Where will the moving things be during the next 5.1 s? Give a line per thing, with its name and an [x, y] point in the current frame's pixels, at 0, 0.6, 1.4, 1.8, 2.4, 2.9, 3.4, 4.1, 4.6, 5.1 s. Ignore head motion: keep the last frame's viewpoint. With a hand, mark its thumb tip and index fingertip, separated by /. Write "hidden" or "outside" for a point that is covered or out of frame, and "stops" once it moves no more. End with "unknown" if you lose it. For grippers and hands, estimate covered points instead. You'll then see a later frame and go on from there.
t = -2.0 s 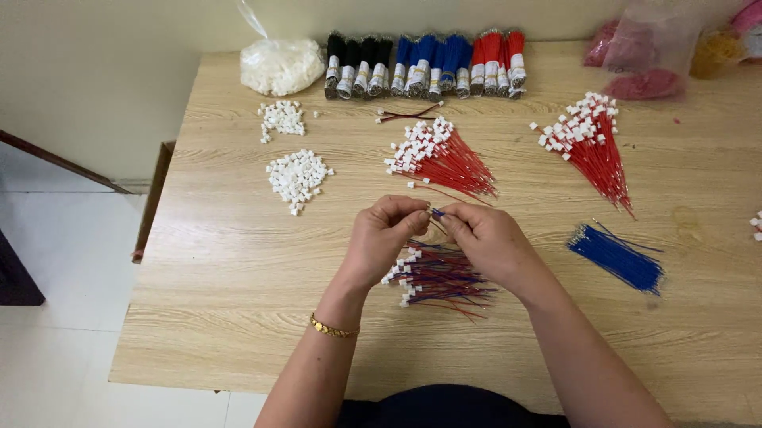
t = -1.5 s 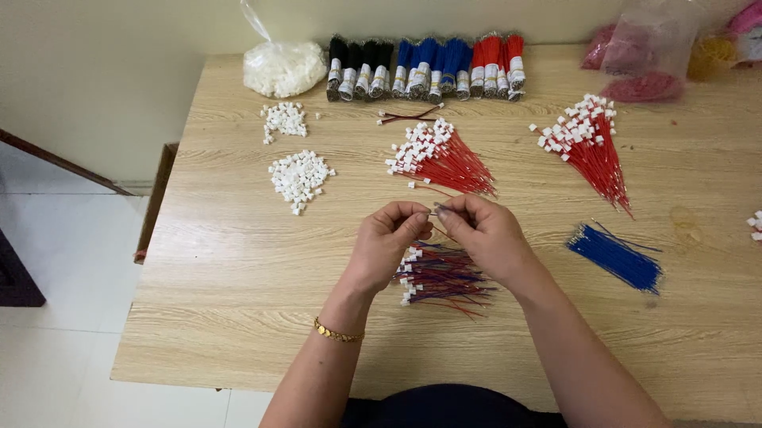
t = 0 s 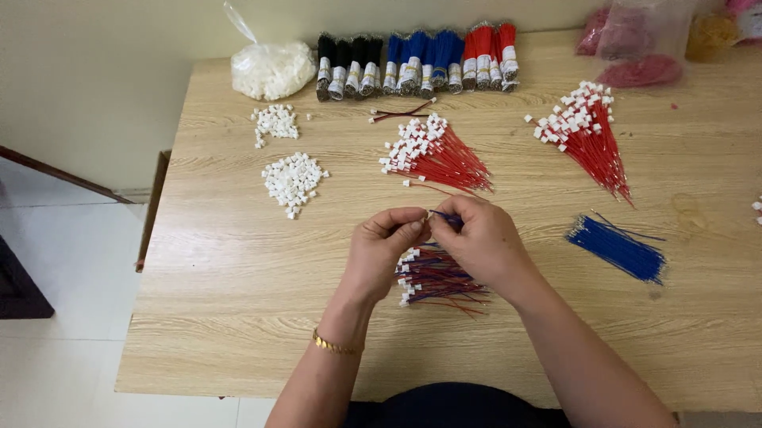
small bunch of blue wires: [449, 219] [442, 218] [454, 190] [458, 194] [456, 209] [452, 211] [445, 212] [461, 190] [466, 196] [456, 201]
red wire with white connector: [436, 188] [436, 188] [427, 187] [424, 192] [424, 225] [422, 225] [419, 219] [445, 226] stops
red wire with white connector: hidden hidden hidden hidden hidden hidden hidden hidden [443, 184] [423, 204]
left hand: [419, 225]/[421, 213] [419, 223]/[421, 213] [411, 189]/[403, 181] [406, 195]/[403, 187] [406, 210]/[411, 198] [405, 215]/[410, 204] [407, 216]/[410, 206] [419, 219]/[418, 214] [430, 181]/[419, 176] [413, 206]/[412, 194]
right hand: [430, 222]/[436, 222] [429, 221]/[427, 223] [452, 191]/[449, 198] [446, 200]/[443, 198] [437, 209]/[438, 210] [429, 214]/[433, 217] [427, 211]/[433, 215] [457, 187]/[454, 200] [464, 199]/[458, 195] [442, 201]/[442, 197]

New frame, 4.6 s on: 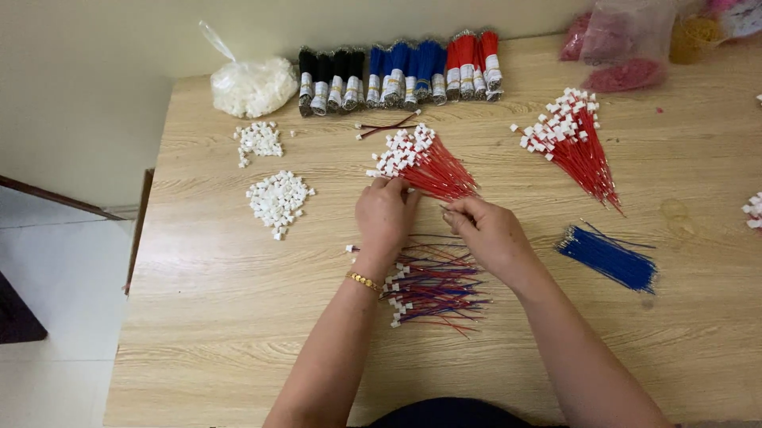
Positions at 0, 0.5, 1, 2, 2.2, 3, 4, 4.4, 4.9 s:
small bunch of blue wires: [454, 213] [442, 221] [435, 237] [437, 237] hidden hidden hidden hidden hidden
thick bunch of blue wires: hidden hidden hidden hidden hidden [592, 246] [706, 234] [631, 230] [505, 216]
red wire with white connector: [431, 197] [411, 221] [413, 235] [417, 231] [416, 232] [441, 256] [432, 256] stops
left hand: [417, 195]/[407, 190] [400, 225]/[398, 214] [395, 236]/[397, 222] [408, 237]/[411, 227] [408, 234]/[412, 224] [414, 257]/[419, 249] [607, 317]/[603, 245] [602, 226]/[577, 174] [378, 185]/[373, 172]
right hand: [451, 216]/[445, 211] [428, 222]/[428, 217] [417, 240]/[422, 241] [418, 240]/[425, 239] [423, 237]/[424, 233] [582, 257]/[602, 232] [711, 227]/[694, 232] [647, 245]/[630, 245] [507, 218]/[497, 223]

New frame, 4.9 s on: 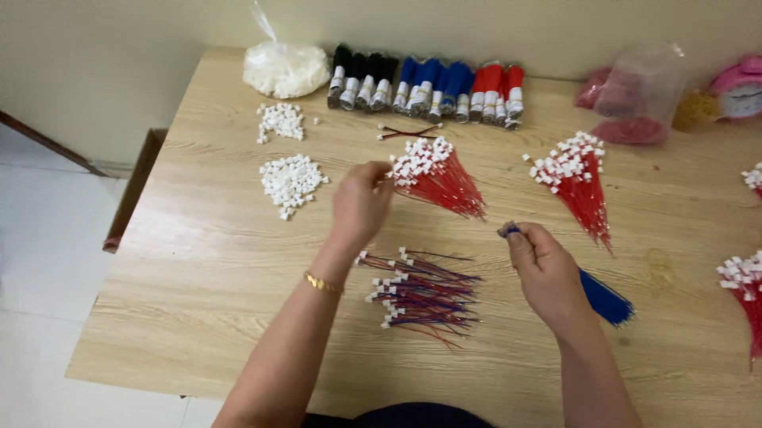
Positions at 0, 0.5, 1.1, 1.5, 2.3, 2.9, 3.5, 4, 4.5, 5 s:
thick bunch of blue wires: [514, 234] [471, 214] [460, 225] [466, 226] [458, 228] [460, 228] [452, 228] [450, 233] [479, 205] [470, 223]
red wire with white connector: hidden [412, 195] [438, 239] [439, 244] [432, 232] [435, 236] [432, 236] [433, 242] stops
left hand: [396, 185]/[393, 172] [394, 199]/[383, 193] [426, 226]/[427, 222] [426, 226]/[428, 225] [420, 228]/[427, 222] [421, 228]/[429, 222] [421, 227]/[428, 225] [427, 230]/[429, 227] [395, 199]/[387, 185] [395, 210]/[389, 201]
right hand: [517, 236]/[505, 240] [460, 220]/[459, 228] [447, 228]/[448, 219] [445, 228]/[446, 225] [443, 231]/[450, 227] [446, 235]/[454, 230] [441, 235]/[450, 227] [435, 236]/[442, 234] [474, 203]/[467, 215] [451, 226]/[453, 226]

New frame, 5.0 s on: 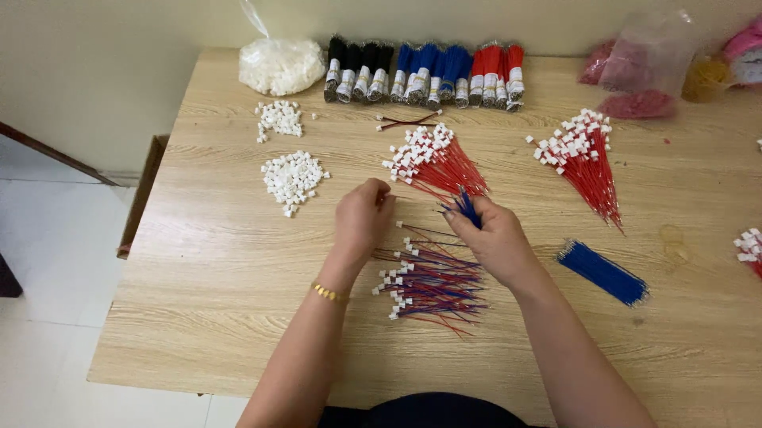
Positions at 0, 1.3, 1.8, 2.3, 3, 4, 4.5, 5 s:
thick bunch of blue wires: [469, 210] [461, 216] [451, 215] [473, 199] [470, 205] [457, 217] [460, 212] [450, 216]
red wire with white connector: [413, 200] [435, 224] [431, 220] [437, 233] [437, 233] hidden hidden hidden
red wire with white connector: hidden hidden hidden hidden [422, 193] [435, 235] [432, 223] [428, 225]
left hand: [395, 201]/[388, 193] [422, 220]/[428, 210] [419, 220]/[425, 212] [414, 221]/[411, 205] [402, 187]/[399, 184] [425, 225]/[431, 216] [415, 222]/[420, 211] [413, 219]/[422, 210]
right hand: [449, 214]/[452, 215] [444, 226]/[450, 227] [435, 223]/[442, 224] [458, 199]/[460, 220] [449, 208]/[448, 206] [443, 229]/[447, 219] [451, 219]/[456, 212] [431, 224]/[445, 225]

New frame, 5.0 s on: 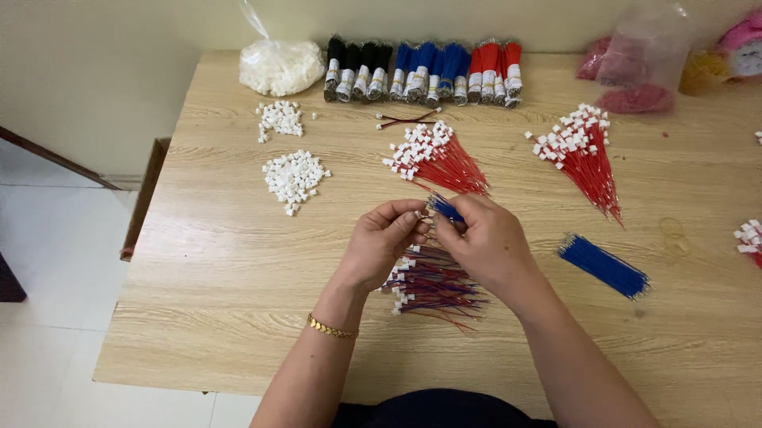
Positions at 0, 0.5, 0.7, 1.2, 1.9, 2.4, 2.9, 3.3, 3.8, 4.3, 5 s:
thick bunch of blue wires: [449, 210] [448, 211] [445, 212] [438, 210] [461, 189] [461, 196] [455, 210] [458, 213] [460, 210] [455, 213] [447, 214]
red wire with white connector: hidden hidden hidden hidden [431, 187] [425, 186] [431, 214] [432, 217] [431, 213] [428, 221] [427, 219]
left hand: [413, 215]/[422, 205] [417, 219]/[423, 207] [420, 219]/[426, 210] [420, 217]/[424, 208] [405, 183]/[404, 175] [407, 189]/[406, 186] [423, 214]/[424, 203] [424, 215]/[426, 207] [419, 217]/[428, 206] [418, 218]/[423, 200] [421, 218]/[422, 201]
right hand: [431, 219]/[445, 219] [433, 220]/[446, 221] [433, 218]/[444, 215] [426, 217]/[436, 217] [460, 194]/[457, 202] [445, 202]/[446, 204] [439, 219]/[442, 211] [440, 218]/[443, 217] [439, 213]/[449, 213] [438, 217]/[448, 217] [428, 217]/[438, 218]

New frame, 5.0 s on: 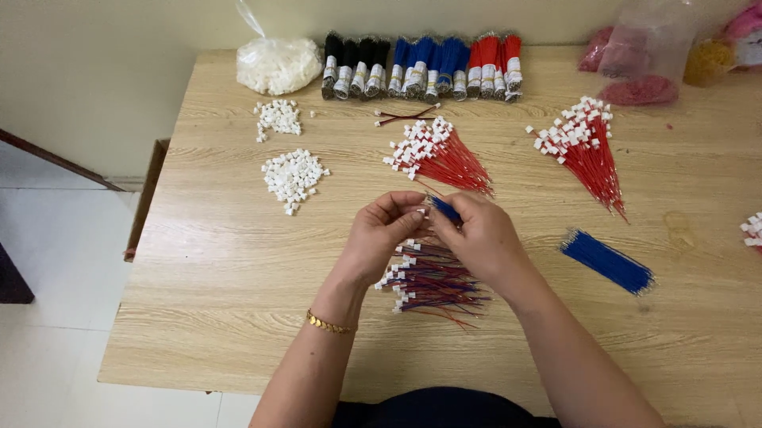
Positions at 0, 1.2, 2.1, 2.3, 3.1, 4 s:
thick bunch of blue wires: [446, 210] [453, 199] [467, 205] [468, 205] [460, 208] [467, 188]
red wire with white connector: [426, 216] [439, 230] hidden hidden hidden hidden
red wire with white connector: [430, 187] [427, 214] [432, 225] [434, 219] [432, 217] [438, 225]
left hand: [421, 215]/[422, 198] [421, 198]/[422, 189] [427, 210]/[429, 204] [425, 212]/[432, 201] [419, 215]/[421, 202] [417, 213]/[419, 202]
right hand: [427, 214]/[438, 215] [445, 201]/[444, 206] [441, 210]/[445, 211] [443, 211]/[448, 210] [438, 218]/[446, 220] [452, 190]/[456, 207]

